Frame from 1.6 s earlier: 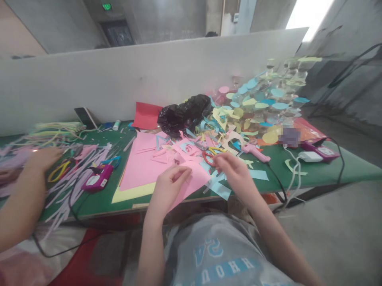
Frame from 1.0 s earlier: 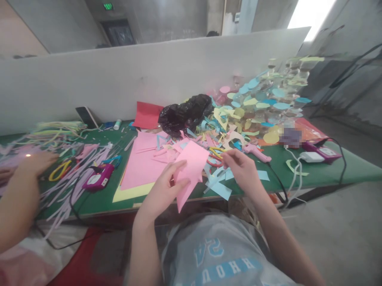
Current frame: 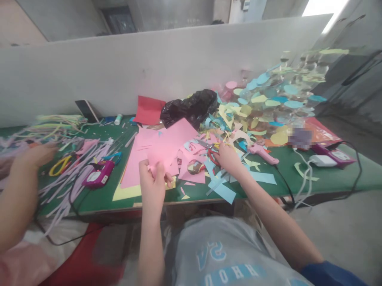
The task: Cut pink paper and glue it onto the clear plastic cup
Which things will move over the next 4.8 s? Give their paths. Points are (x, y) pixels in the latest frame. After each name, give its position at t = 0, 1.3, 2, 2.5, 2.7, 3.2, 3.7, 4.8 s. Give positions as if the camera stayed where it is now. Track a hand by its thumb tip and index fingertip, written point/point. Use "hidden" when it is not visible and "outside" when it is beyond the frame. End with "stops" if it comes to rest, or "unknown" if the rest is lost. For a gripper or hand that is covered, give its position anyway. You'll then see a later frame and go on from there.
scissors with red and yellow handles: (212, 150) (220, 190) (216, 188) (218, 187) (217, 187) (219, 188) (214, 186) (216, 158)
pink paper sheet: (170, 145) (179, 154) (187, 159) (189, 160) (190, 159) (192, 163) (195, 165) hidden
left hand: (164, 164)/(158, 167) (180, 165)/(181, 171) (185, 168)/(188, 178) (187, 169)/(189, 179) (186, 168)/(187, 178) (193, 171)/(192, 184) (195, 173)/(194, 186) unknown
right hand: (215, 153)/(217, 153) (211, 195)/(224, 202) (211, 194)/(225, 204) (212, 195)/(226, 202) (210, 193)/(226, 201) (213, 197)/(224, 200) (208, 195)/(218, 199) (218, 169)/(221, 164)

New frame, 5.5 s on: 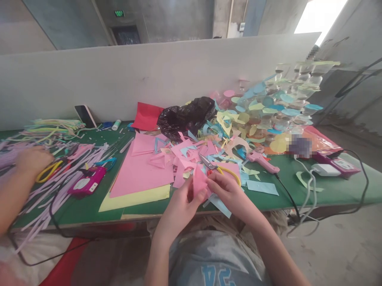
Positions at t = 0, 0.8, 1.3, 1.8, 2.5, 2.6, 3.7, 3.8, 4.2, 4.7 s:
scissors with red and yellow handles: (216, 169) (214, 168) (211, 167) (213, 169) (218, 159) (228, 154) (204, 148) (203, 148) (198, 155) (201, 159)
pink paper sheet: (199, 182) (181, 173) (145, 142) (147, 144) (143, 143) stops
smaller pink paper piece: (185, 152) (185, 152) (185, 152) (185, 152) (185, 152) (197, 147) (176, 140) (174, 139) (174, 136) (189, 139)
left hand: (206, 189)/(203, 176) (172, 171)/(172, 168) (143, 142)/(141, 140) (147, 136)/(142, 130) (196, 161)/(195, 166) (214, 175)/(214, 169) (171, 143)/(170, 142) (169, 143)/(167, 142) (170, 139)/(169, 137) (188, 152)/(187, 150)
right hand: (206, 179)/(208, 191) (209, 177)/(211, 187) (213, 171)/(212, 183) (218, 176)/(221, 174) (221, 172)/(221, 171) (231, 166)/(233, 165) (206, 153)/(208, 152) (205, 153)/(207, 153) (201, 157)/(200, 153) (193, 157)/(191, 158)

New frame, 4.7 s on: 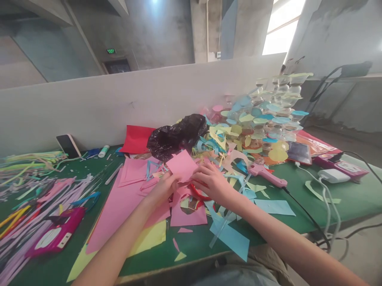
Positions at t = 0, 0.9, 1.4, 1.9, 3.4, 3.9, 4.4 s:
smaller pink paper piece: (183, 166) (185, 170) (189, 176) (180, 168) (187, 171) (188, 170) (187, 163)
left hand: (185, 177)/(183, 174) (180, 176)/(178, 160) (185, 170)/(186, 170) unknown
right hand: (191, 182)/(189, 183) (196, 171)/(198, 173) (199, 170)/(196, 164) (194, 180)/(189, 182) (196, 170)/(198, 176) (198, 167)/(203, 174) (195, 169)/(196, 168)

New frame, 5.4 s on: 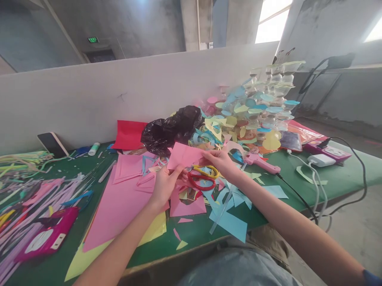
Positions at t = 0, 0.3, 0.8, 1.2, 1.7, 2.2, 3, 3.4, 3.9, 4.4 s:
scissors with red and yellow handles: (199, 174) (199, 174) (196, 172) (195, 172) (196, 158) (197, 169) (197, 169) (196, 169) hidden hidden
smaller pink paper piece: (185, 156) (177, 152) (167, 154) (159, 155) (158, 152) (159, 150) (166, 151) (166, 150) (170, 151) (173, 152)
left hand: (185, 164)/(186, 172) (173, 159)/(172, 164) unknown
right hand: (201, 150)/(200, 160) (194, 160)/(191, 173) (192, 176)/(200, 173) (197, 177)/(201, 174) (194, 167)/(203, 165) (191, 181)/(201, 174) (193, 179)/(203, 177) (192, 177)/(202, 178) unknown

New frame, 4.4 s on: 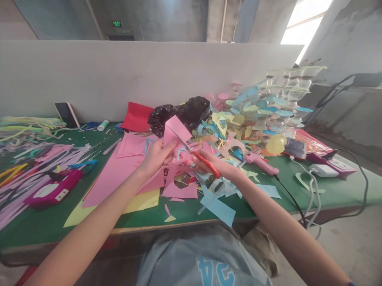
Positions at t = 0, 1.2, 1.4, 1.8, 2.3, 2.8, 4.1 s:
scissors with red and yellow handles: hidden (197, 149) (199, 154) (203, 165) stops
smaller pink paper piece: (175, 133) (175, 146) (176, 146) (181, 151) (185, 151) (181, 149) (186, 139)
left hand: (178, 141)/(173, 153) (185, 149)/(175, 149) (184, 150)/(175, 150) (187, 150)/(184, 158) (189, 152)/(183, 141) (180, 146)/(179, 153) (179, 137)/(179, 144)

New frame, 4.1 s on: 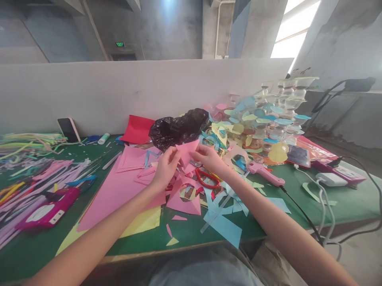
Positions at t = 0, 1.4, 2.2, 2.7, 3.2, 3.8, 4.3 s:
smaller pink paper piece: (187, 153) (189, 154) (188, 158) (184, 160) (185, 161) stops
left hand: (181, 150)/(180, 158) (183, 155)/(186, 151) (184, 156)/(186, 154) (188, 157)/(187, 160) (183, 156)/(185, 161) (185, 157)/(185, 161) (190, 161)/(190, 165)
right hand: (189, 151)/(194, 157) (192, 153)/(189, 152) (192, 157)/(189, 153) (188, 158)/(188, 158) (188, 158)/(190, 163) stops

